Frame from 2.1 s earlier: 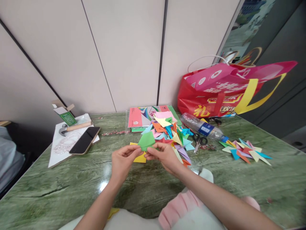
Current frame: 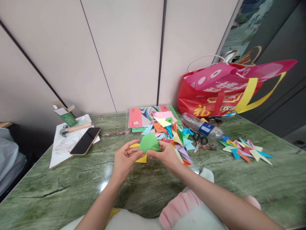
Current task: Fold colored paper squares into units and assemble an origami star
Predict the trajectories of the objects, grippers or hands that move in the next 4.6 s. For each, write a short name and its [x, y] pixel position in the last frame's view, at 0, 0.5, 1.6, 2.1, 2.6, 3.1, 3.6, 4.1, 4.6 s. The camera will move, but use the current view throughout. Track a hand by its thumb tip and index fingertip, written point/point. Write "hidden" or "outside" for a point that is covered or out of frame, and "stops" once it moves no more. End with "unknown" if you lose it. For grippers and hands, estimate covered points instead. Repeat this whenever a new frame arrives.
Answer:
green folded origami paper: [149, 143] [150, 141] [146, 144] [142, 142] [149, 146] [143, 142] [152, 162] [150, 158] [146, 159]
left hand: [144, 152]/[140, 141] [146, 155]/[141, 141] [147, 153]/[143, 157] [143, 150]/[141, 153] [150, 156]/[149, 157] [144, 152]/[141, 154] [150, 167]/[145, 171] [146, 154]/[145, 156] [144, 152]/[143, 153]
right hand: [148, 153]/[148, 147] [150, 150]/[150, 146] [150, 153]/[151, 148] [154, 144]/[155, 139] [150, 155]/[149, 142] [156, 147]/[156, 138] [150, 154]/[147, 144] [151, 149]/[150, 147] [148, 156]/[145, 152]

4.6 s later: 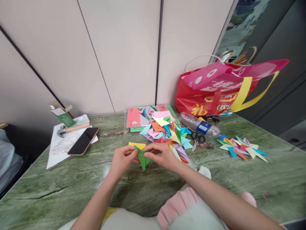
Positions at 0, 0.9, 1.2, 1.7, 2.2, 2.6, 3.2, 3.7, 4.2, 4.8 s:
green folded origami paper: [143, 158] [147, 162] [146, 166] [146, 167] [147, 163] [148, 163] [147, 165] [147, 166] stops
left hand: [141, 151]/[141, 152] [141, 152]/[141, 151] [142, 153]/[141, 152] [144, 153]/[141, 152] [148, 158]/[146, 161] [148, 158]/[146, 162] [149, 162]/[136, 168] [149, 163]/[134, 166] [150, 167]/[136, 169] [149, 165]/[138, 169]
right hand: [145, 155]/[142, 152] [148, 147]/[143, 155] [144, 157]/[142, 156] [144, 158]/[145, 160] [145, 153]/[146, 156] [144, 154]/[147, 156] [145, 154]/[144, 153] [144, 154]/[145, 157] [145, 155]/[144, 156] [146, 155]/[144, 152]

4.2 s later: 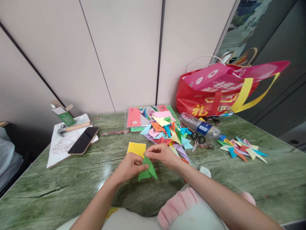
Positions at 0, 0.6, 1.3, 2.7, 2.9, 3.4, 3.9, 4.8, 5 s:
green folded origami paper: [148, 169] [148, 167] [148, 169] [148, 168] [148, 169] [149, 169] [151, 168] [139, 157] [138, 156]
left hand: [150, 167]/[137, 168] [150, 165]/[138, 169] [151, 162]/[141, 170] [151, 162]/[142, 169] [150, 162]/[142, 169] [150, 161]/[139, 168] [147, 156]/[146, 160] [135, 146]/[134, 148] [133, 145]/[132, 147]

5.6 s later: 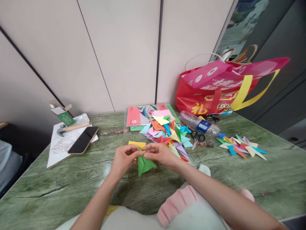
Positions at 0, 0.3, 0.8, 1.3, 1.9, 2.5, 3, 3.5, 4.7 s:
green folded origami paper: [144, 164] [145, 161] [145, 163] [145, 165] [144, 165] [144, 165] [143, 165] [142, 162] [144, 151]
left hand: [143, 153]/[142, 151] [144, 153]/[141, 144] [145, 155]/[141, 150] [146, 155]/[140, 152] [146, 156]/[140, 154] [146, 157]/[139, 153] [145, 155]/[141, 152] [143, 152]/[142, 150] [140, 151]/[144, 154]
right hand: [144, 156]/[142, 152] [144, 153]/[144, 150] [144, 153]/[145, 151] [144, 154]/[144, 153] [143, 158]/[144, 154] [145, 157]/[143, 157] [144, 155]/[144, 154] [145, 155]/[145, 151] [149, 151]/[145, 152]

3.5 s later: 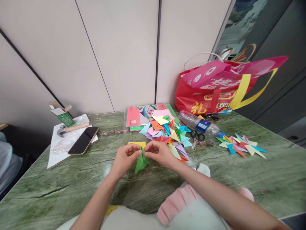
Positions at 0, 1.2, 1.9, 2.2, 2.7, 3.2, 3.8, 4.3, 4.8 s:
green folded origami paper: [142, 162] [144, 150] [143, 151] [143, 150] [143, 148] [143, 152] [148, 154] [152, 154] [153, 154]

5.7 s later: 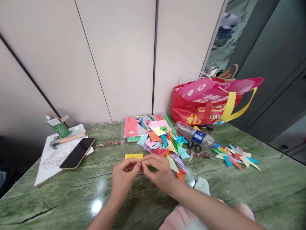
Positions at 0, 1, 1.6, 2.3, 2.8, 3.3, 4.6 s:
green folded origami paper: [151, 169] [150, 166] [151, 165] [149, 174] [144, 176] [143, 176] [144, 174]
right hand: [145, 164]/[141, 168] [144, 168]/[141, 167] [146, 165]/[143, 168] [144, 162]/[146, 160] [142, 170]/[143, 166] [143, 164]/[144, 161] [143, 165]/[144, 161]

